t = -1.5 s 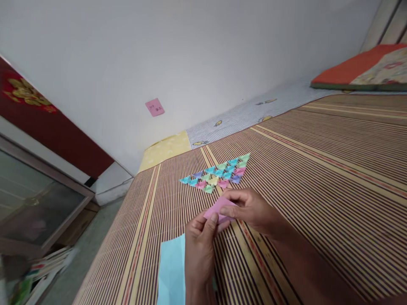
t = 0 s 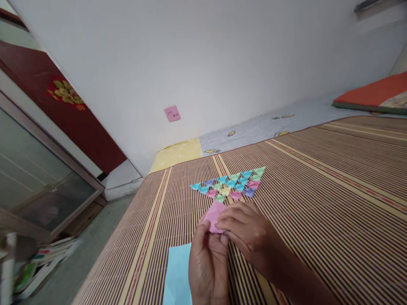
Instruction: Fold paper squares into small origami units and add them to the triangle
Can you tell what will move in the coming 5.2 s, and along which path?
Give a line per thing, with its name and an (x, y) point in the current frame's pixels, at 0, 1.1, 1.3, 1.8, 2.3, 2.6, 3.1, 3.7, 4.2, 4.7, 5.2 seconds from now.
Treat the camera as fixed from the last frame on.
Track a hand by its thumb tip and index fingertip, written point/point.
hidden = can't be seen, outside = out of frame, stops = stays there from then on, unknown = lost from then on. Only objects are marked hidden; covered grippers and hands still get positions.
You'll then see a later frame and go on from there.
pink origami paper: (216, 217) (231, 216) (229, 218) (231, 220) (232, 221) (231, 225) (238, 222) (250, 226) (230, 218) stops
left hand: (211, 217)/(211, 218) (229, 214)/(230, 209) (232, 214)/(231, 208) (231, 214)/(229, 210) (232, 214)/(231, 212) (232, 216)/(230, 215) (246, 219)/(243, 221) (245, 223)/(244, 221) (235, 221)/(230, 219) (233, 218)/(230, 218) (229, 219)/(229, 225)
right hand: (224, 225)/(217, 233) (235, 212)/(238, 225) (237, 215)/(242, 227) (237, 215)/(244, 226) (238, 217)/(246, 225) (237, 215)/(238, 216) (240, 207)/(243, 215) (246, 213)/(250, 223) (230, 224)/(233, 217) (235, 209)/(238, 219) (234, 211)/(247, 230)

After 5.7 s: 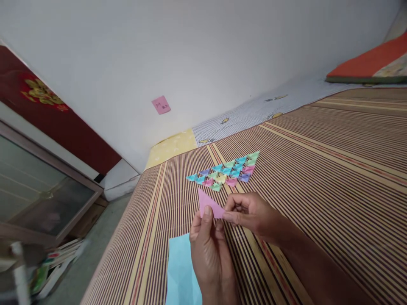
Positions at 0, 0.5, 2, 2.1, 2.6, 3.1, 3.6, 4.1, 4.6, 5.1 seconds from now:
pink origami paper: (209, 206) (206, 206) (208, 206) (209, 206) (208, 206) (209, 205) (229, 205) (234, 208) (220, 209) (224, 208)
left hand: (210, 207)/(205, 212) (203, 209)/(201, 207) (209, 206)/(208, 211) (209, 206)/(208, 210) (206, 207)/(204, 210) (210, 205)/(210, 212) (228, 206)/(229, 211) (227, 204)/(229, 212) (213, 208)/(213, 202) (215, 203)/(216, 204)
right hand: (221, 216)/(228, 219) (223, 209)/(226, 216) (220, 214)/(224, 217) (220, 214)/(224, 217) (218, 216)/(224, 218) (226, 207)/(223, 209) (233, 189)/(236, 202) (229, 191)/(235, 203) (225, 201)/(229, 206) (226, 208)/(224, 208)

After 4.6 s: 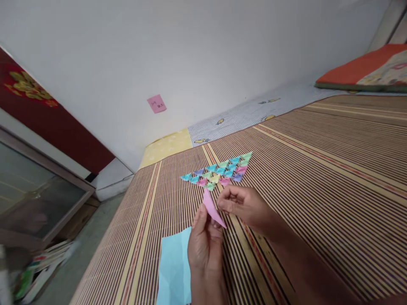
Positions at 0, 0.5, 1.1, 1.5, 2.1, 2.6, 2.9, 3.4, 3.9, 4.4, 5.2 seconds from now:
pink origami paper: (212, 208) (216, 207) (218, 206) (220, 212) (220, 212) (218, 211) (219, 211) (222, 216) (220, 213) (218, 212) (221, 216)
left hand: (206, 207)/(205, 202) (207, 203)/(208, 204) (212, 201)/(219, 196) (216, 205)/(220, 201) (221, 206)/(211, 197) (208, 203)/(218, 204) (214, 205)/(217, 207) (215, 205)/(217, 210) (209, 203)/(218, 208) (219, 208)/(216, 205) (215, 208)/(216, 209)
right hand: (217, 201)/(220, 206) (218, 208)/(216, 207) (220, 201)/(210, 201) (221, 203)/(208, 204) (219, 199)/(217, 209) (220, 196)/(217, 206) (219, 198)/(216, 206) (216, 203)/(216, 210) (220, 199)/(219, 206) (220, 200)/(220, 206) (220, 203)/(219, 210)

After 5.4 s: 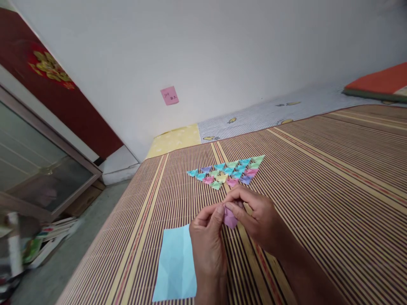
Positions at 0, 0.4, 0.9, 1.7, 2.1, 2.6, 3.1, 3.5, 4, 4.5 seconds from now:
pink origami paper: (230, 216) (230, 219) (231, 214) (229, 210) (231, 214) (239, 210) (240, 220) (225, 207) (222, 207) (222, 212)
left hand: (224, 204)/(225, 206) (222, 205)/(223, 208) (219, 200)/(234, 206) (226, 204)/(232, 202) (235, 207)/(239, 214) (246, 212)/(248, 205) (237, 213)/(232, 214) (223, 215)/(221, 201) (224, 213)/(221, 204) (217, 206)/(214, 210)
right hand: (229, 202)/(227, 209) (227, 202)/(223, 208) (231, 199)/(230, 204) (231, 198)/(231, 207) (229, 201)/(228, 207) (235, 193)/(238, 201) (228, 201)/(233, 209) (235, 200)/(228, 195) (231, 208)/(227, 207) (226, 205)/(229, 210)

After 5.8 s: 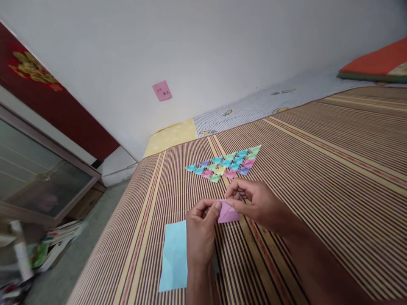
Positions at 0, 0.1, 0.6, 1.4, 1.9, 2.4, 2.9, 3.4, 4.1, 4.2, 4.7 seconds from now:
pink origami paper: (227, 211) (226, 209) (230, 204) (217, 191) (212, 191) (211, 192) (210, 196) (211, 196) (218, 197) (220, 198) (213, 199)
left hand: (220, 201)/(221, 205) (218, 200)/(219, 205) (222, 200)/(223, 203) (217, 196)/(212, 193) (207, 197)/(208, 195) (207, 198)/(206, 196) (207, 197)/(201, 202) (205, 197)/(195, 198) (217, 199)/(220, 207) (219, 199)/(222, 208) (209, 196)/(212, 198)
right hand: (227, 201)/(230, 203) (226, 199)/(230, 204) (224, 195)/(230, 199) (221, 193)/(223, 199) (221, 195)/(215, 193) (217, 193)/(219, 199) (215, 194)/(219, 200) (219, 193)/(216, 190) (220, 191)/(221, 200) (220, 193)/(221, 202) (220, 197)/(223, 209)

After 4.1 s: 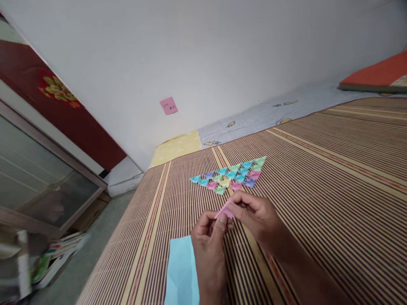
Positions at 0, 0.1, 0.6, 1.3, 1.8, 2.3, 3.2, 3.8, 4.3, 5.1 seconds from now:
pink origami paper: (225, 211) (227, 212) (220, 213) (224, 221) (223, 219) (227, 212) (223, 214) (226, 216) (236, 217) (226, 213)
left hand: (224, 213)/(227, 221) (226, 213)/(229, 223) (216, 210)/(218, 211) (219, 214)/(219, 219) (218, 214)/(221, 208) (222, 209)/(224, 207) (231, 213)/(217, 197) (235, 213)/(240, 217) (230, 211)/(243, 217) (225, 211)/(228, 220)
right hand: (227, 204)/(227, 214) (226, 207)/(228, 216) (226, 211)/(231, 224) (228, 206)/(240, 223) (224, 215)/(217, 209) (233, 212)/(219, 209) (228, 207)/(225, 213) (226, 207)/(226, 215) (232, 199)/(228, 209) (224, 207)/(228, 215)

